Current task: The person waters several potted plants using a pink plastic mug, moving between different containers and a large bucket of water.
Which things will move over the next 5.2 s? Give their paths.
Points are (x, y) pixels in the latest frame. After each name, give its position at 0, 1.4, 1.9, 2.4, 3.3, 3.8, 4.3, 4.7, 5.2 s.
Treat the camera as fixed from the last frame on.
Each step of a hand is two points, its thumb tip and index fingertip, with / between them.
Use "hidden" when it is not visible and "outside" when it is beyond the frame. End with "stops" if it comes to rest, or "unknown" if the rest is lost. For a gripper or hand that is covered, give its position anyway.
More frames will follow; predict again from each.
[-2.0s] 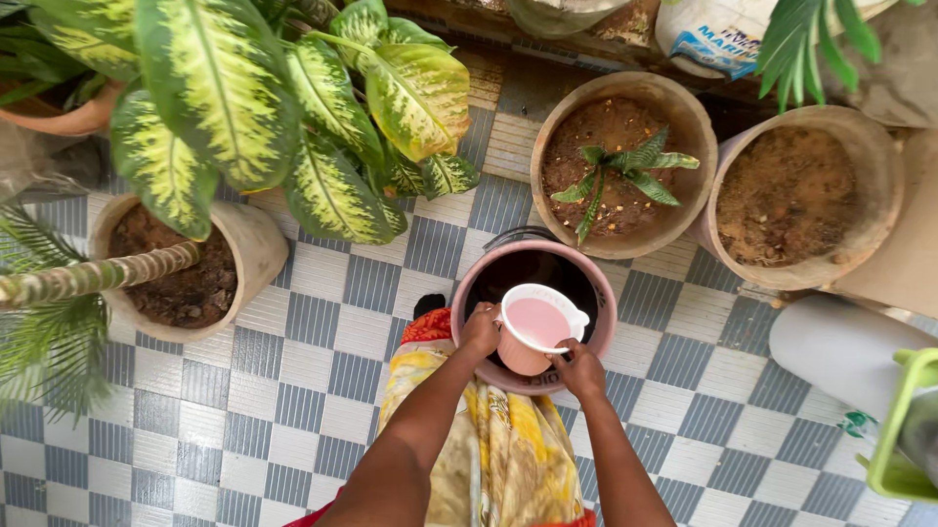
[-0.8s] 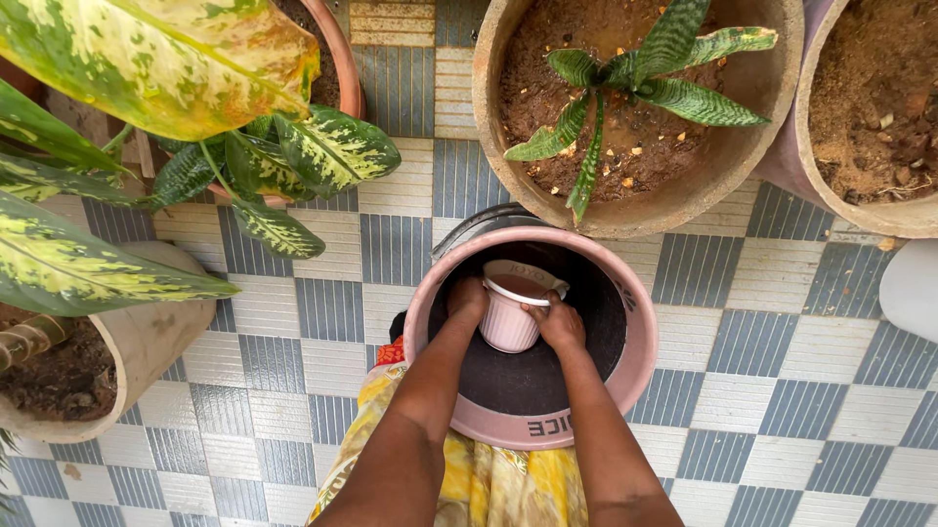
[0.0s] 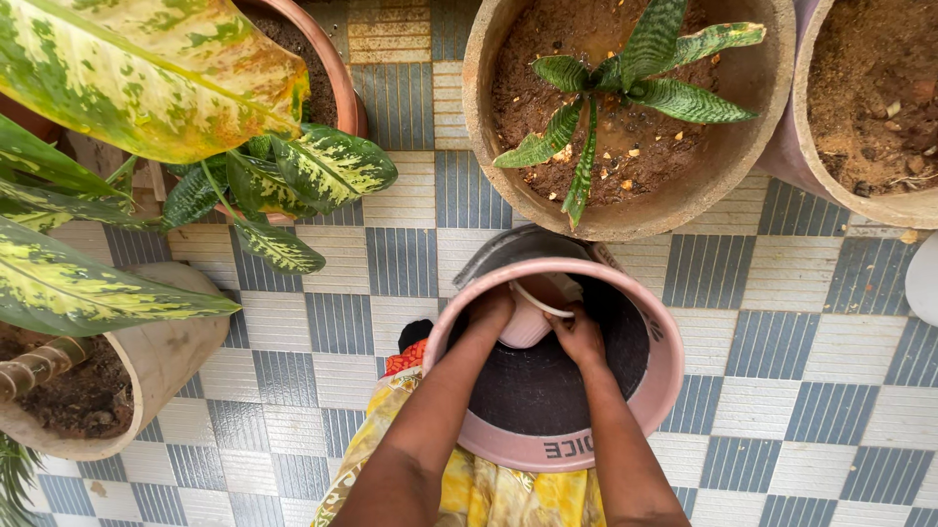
pink plastic mug with white rim: (535, 309) (534, 312) (553, 297) (545, 470) outside hidden hidden hidden hidden
left hand: (510, 289)/(503, 282) (507, 287)/(499, 277) (511, 297)/(513, 280) (468, 478)/(482, 447) outside unknown
right hand: (546, 315)/(564, 309) (539, 304)/(568, 296) (555, 330)/(576, 323) (562, 525)/(587, 507) outside unknown

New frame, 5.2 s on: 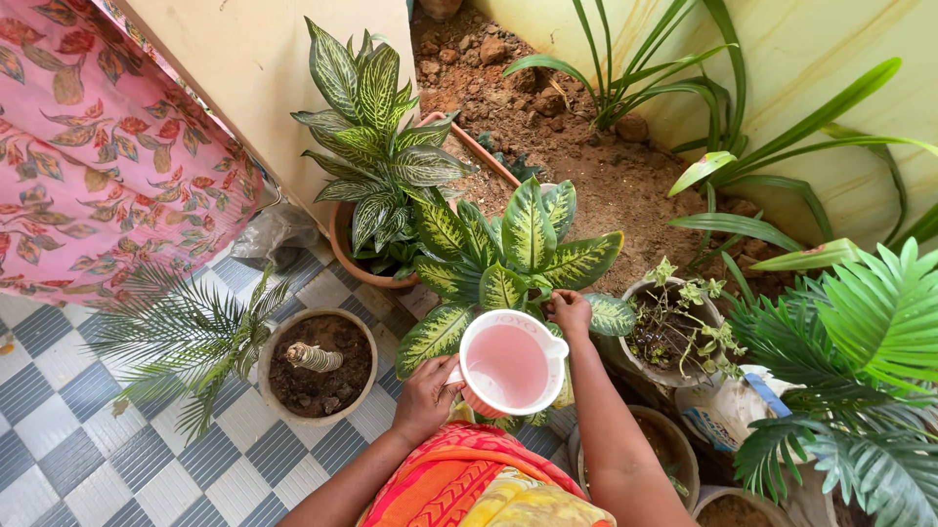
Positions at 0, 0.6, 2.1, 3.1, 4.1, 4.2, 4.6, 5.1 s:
pink plastic mug with white rim: (510, 363) (520, 352) (637, 357) (479, 301) (468, 290) (466, 289) (456, 281) (454, 269)
left hand: (461, 384)/(458, 354) (477, 370)/(474, 341) (585, 404)/(588, 371) (436, 340)/(435, 318) (429, 322)/(432, 307) (429, 322)/(432, 306) (429, 319)/(431, 301) (423, 307)/(423, 287)
right hand: (550, 289)/(552, 285) (557, 278)/(556, 266) (698, 321)/(679, 314) (495, 240)/(499, 250) (471, 224)/(481, 237) (467, 223)/(479, 235) (449, 217)/(464, 225) (454, 206)/(478, 214)

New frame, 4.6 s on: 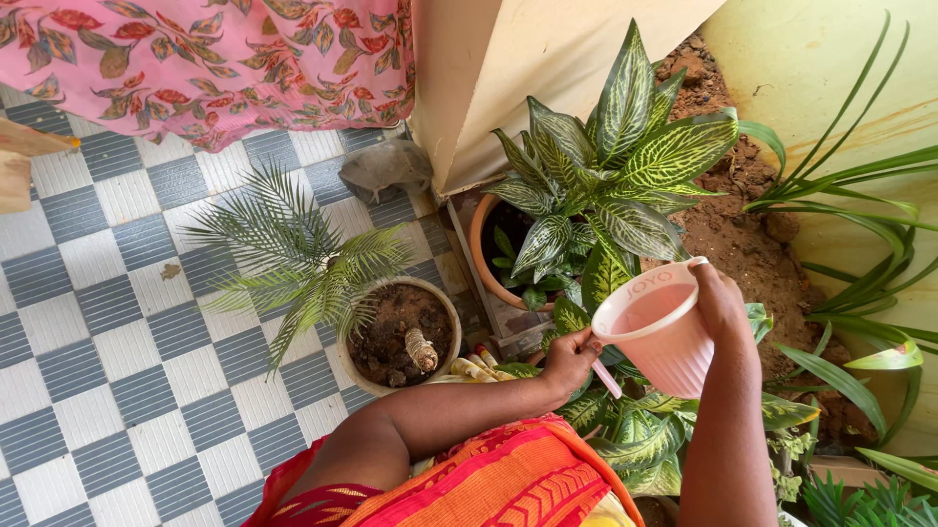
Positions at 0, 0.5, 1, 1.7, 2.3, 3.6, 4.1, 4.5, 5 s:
pink plastic mug with white rim: (658, 326) (672, 318) (690, 310) (691, 302) (679, 293) (691, 299) (680, 299) (676, 297) (689, 306)
left hand: (601, 346)/(605, 325) (611, 337)/(614, 313) (627, 338)/(629, 308) (629, 331)/(629, 305) (624, 334)/(628, 304) (622, 329)/(625, 303) (621, 330)/(631, 309) stops
right hand: (700, 265)/(691, 271) (726, 263)/(722, 272) (740, 254)/(734, 253) (748, 251)/(742, 245) (715, 234)/(718, 230) (749, 251)/(742, 242) (723, 247)/(724, 241) (712, 240)/(718, 237) (747, 261)/(740, 251)

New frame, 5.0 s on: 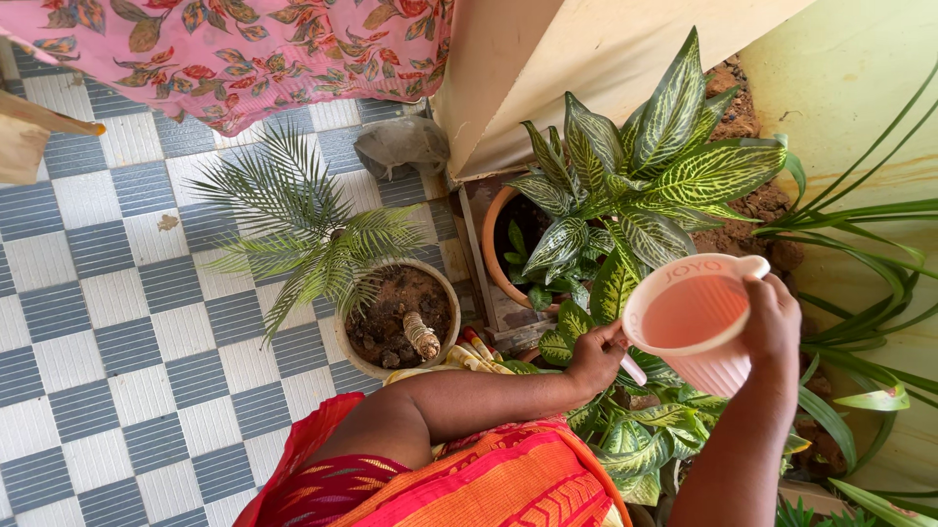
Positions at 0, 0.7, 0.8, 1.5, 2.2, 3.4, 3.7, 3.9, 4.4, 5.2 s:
pink plastic mug with white rim: (693, 321) (688, 315) (699, 318) (685, 308) (704, 323) (683, 317) (679, 309) (677, 303) (692, 324) (672, 309)
right hand: (756, 282)/(747, 270) (743, 269)/(746, 259) (769, 285)/(760, 272) (718, 254)/(727, 253) (773, 287)/(763, 272) (736, 274)/(732, 265) (691, 254)/(708, 254) (676, 247)/(694, 249) (764, 293)/(755, 284) (697, 245)/(706, 251)

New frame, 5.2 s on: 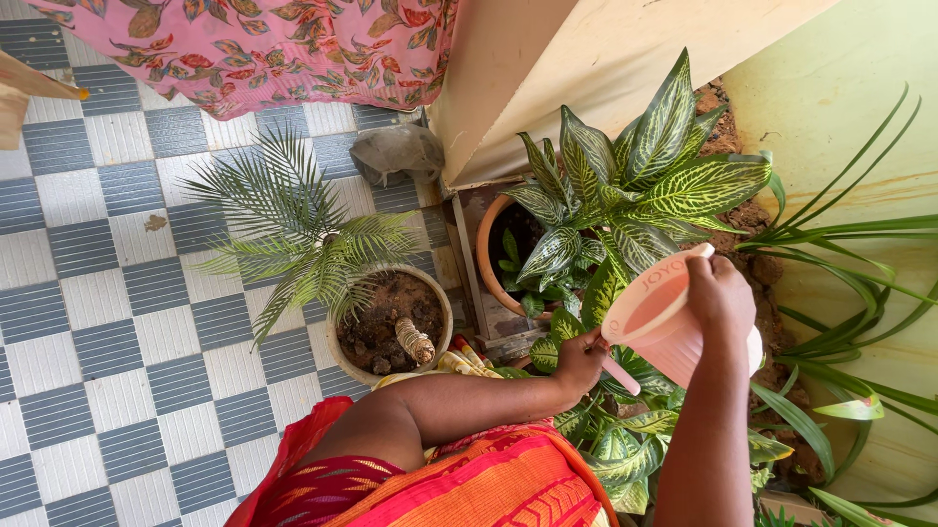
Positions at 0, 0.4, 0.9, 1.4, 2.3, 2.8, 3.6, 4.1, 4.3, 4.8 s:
pink plastic mug with white rim: (668, 319) (692, 331) (669, 321) (674, 321) (666, 317) (670, 321) (669, 316) (673, 322) (686, 331) (676, 319)
right hand: (696, 258)/(703, 263) (761, 302)/(749, 297) (699, 259)/(705, 264) (729, 276)/(720, 276) (689, 253)/(699, 258) (724, 275)/(715, 272) (690, 255)/(700, 259) (733, 282)/(720, 283) (754, 298)/(739, 295) (718, 264)/(721, 267)

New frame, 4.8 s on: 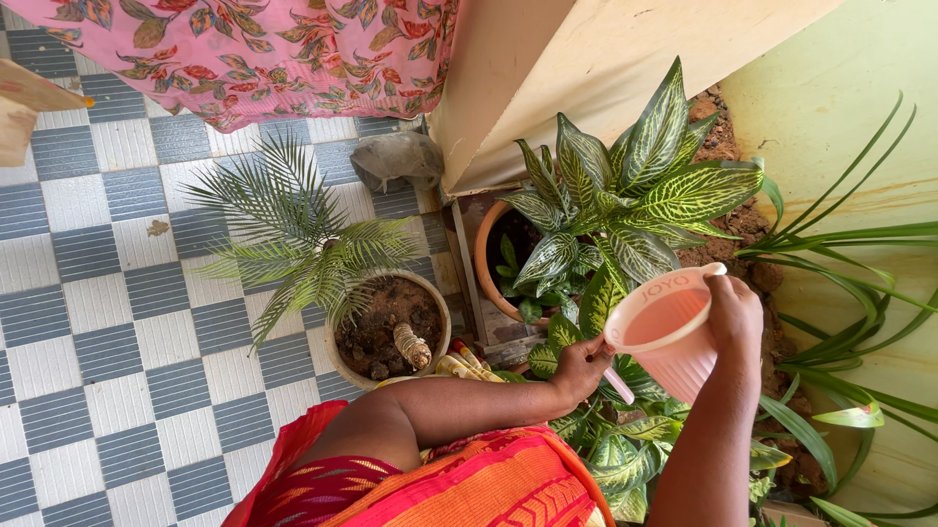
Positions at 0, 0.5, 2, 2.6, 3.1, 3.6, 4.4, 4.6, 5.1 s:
left hand: (615, 347)/(619, 334) (619, 349)/(614, 323) (617, 354)/(611, 329) (613, 350)/(616, 333) (613, 350)/(614, 341) (621, 356)/(623, 346) (620, 356)/(612, 330) (625, 363)/(623, 349) (615, 346)/(619, 339)
right hand: (713, 275)/(715, 277) (741, 291)/(730, 287) (734, 299)/(723, 298) (696, 270)/(702, 269) (700, 268)/(704, 262) (719, 289)/(715, 285) (735, 298)/(728, 293) (719, 291)/(716, 289) (670, 256)/(680, 258)

